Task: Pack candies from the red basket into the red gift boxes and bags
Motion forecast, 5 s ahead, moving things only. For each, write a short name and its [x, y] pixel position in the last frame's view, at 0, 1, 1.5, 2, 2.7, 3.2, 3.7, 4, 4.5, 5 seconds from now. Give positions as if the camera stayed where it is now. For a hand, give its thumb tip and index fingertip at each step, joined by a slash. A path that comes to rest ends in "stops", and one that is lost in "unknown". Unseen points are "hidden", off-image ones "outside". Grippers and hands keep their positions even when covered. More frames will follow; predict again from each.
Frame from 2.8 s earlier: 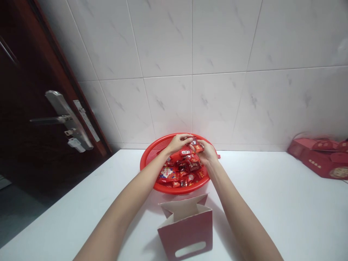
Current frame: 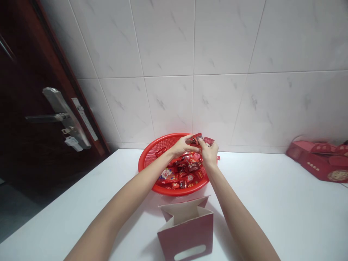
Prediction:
red snack packet with white and blue print: [168, 175] [168, 175] [168, 175] [168, 175] [168, 175] [168, 175] [173, 173] [179, 158] hidden hidden
left hand: [201, 151]/[201, 139] [195, 140]/[193, 130] [176, 151]/[174, 149] unknown

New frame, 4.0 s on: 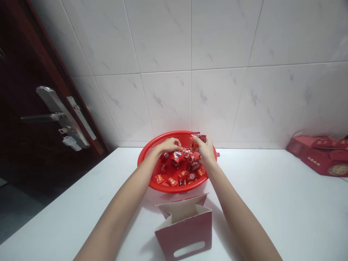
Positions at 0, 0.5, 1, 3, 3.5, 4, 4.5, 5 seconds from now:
red snack packet with white and blue print: [177, 156] hidden hidden [174, 148] [174, 148] [174, 149] [174, 150] [178, 157]
left hand: [181, 150]/[180, 148] [180, 153]/[184, 154] [181, 160]/[186, 158] [187, 189]/[184, 179] [183, 166]/[186, 167] [183, 155]/[190, 156] [169, 155]/[169, 154] [179, 147]/[176, 152]
right hand: [193, 135]/[195, 137] [193, 135]/[196, 137] [194, 135]/[196, 137] [193, 143]/[198, 139] stops

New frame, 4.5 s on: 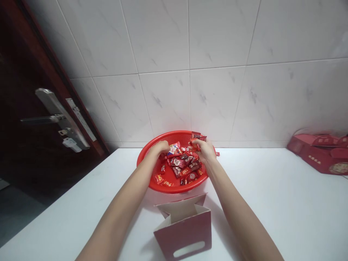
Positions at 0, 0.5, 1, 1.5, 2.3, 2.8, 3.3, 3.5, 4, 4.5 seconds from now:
red gift box with window: [183, 229] [183, 229] [183, 229] [183, 229] [183, 229] [183, 229] [183, 229] [183, 229] [183, 229] [184, 240]
red snack packet with white and blue print: [173, 150] [177, 158] [174, 165] [170, 172] [170, 172] [170, 172] [170, 172] [170, 172] [170, 172] hidden
red candy with white label: hidden hidden hidden hidden [188, 136] [192, 137] [192, 137] [191, 137] [189, 133] [180, 135]
left hand: [168, 155]/[169, 154] [179, 147]/[176, 152] [180, 159]/[187, 149] [181, 159]/[188, 155] [187, 139]/[186, 136] [183, 138]/[190, 138] [187, 163]/[191, 157] [187, 164]/[191, 162] [175, 141]/[178, 140] [178, 218]/[180, 230]
right hand: [192, 142]/[197, 138] [192, 142]/[196, 139] [192, 142]/[197, 139] [192, 142]/[196, 139] [193, 141]/[198, 138] [195, 140]/[199, 137] [196, 140]/[200, 137] [194, 139]/[199, 138] [191, 135]/[196, 134] [188, 138]/[189, 134]

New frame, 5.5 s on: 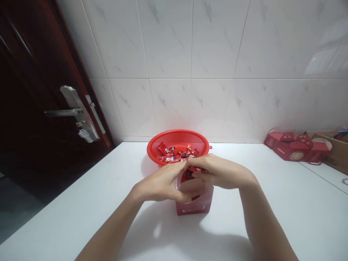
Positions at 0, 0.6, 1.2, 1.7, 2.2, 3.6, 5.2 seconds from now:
red gift box with window: [194, 196] [195, 194] [195, 193] [195, 185] [194, 183] [195, 184] [197, 187]
left hand: [189, 198]/[196, 178] [192, 194]/[191, 183] [194, 175]/[193, 180] [188, 180]/[197, 167] [188, 171]/[191, 147] [189, 170]/[196, 158] [191, 169]/[182, 177]
right hand: [197, 173]/[191, 180] [192, 175]/[198, 174] [193, 172]/[193, 174] [200, 152]/[197, 147] [206, 165]/[202, 159] [204, 161]/[200, 156] [207, 170]/[206, 165]

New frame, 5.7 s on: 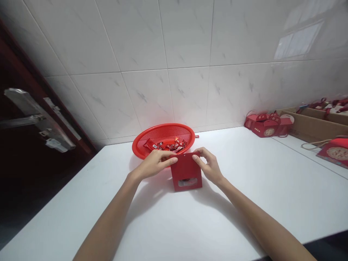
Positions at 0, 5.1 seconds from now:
red gift box with window: [186, 172] [278, 138]
left hand: [178, 158]/[177, 161] [169, 161]/[176, 154]

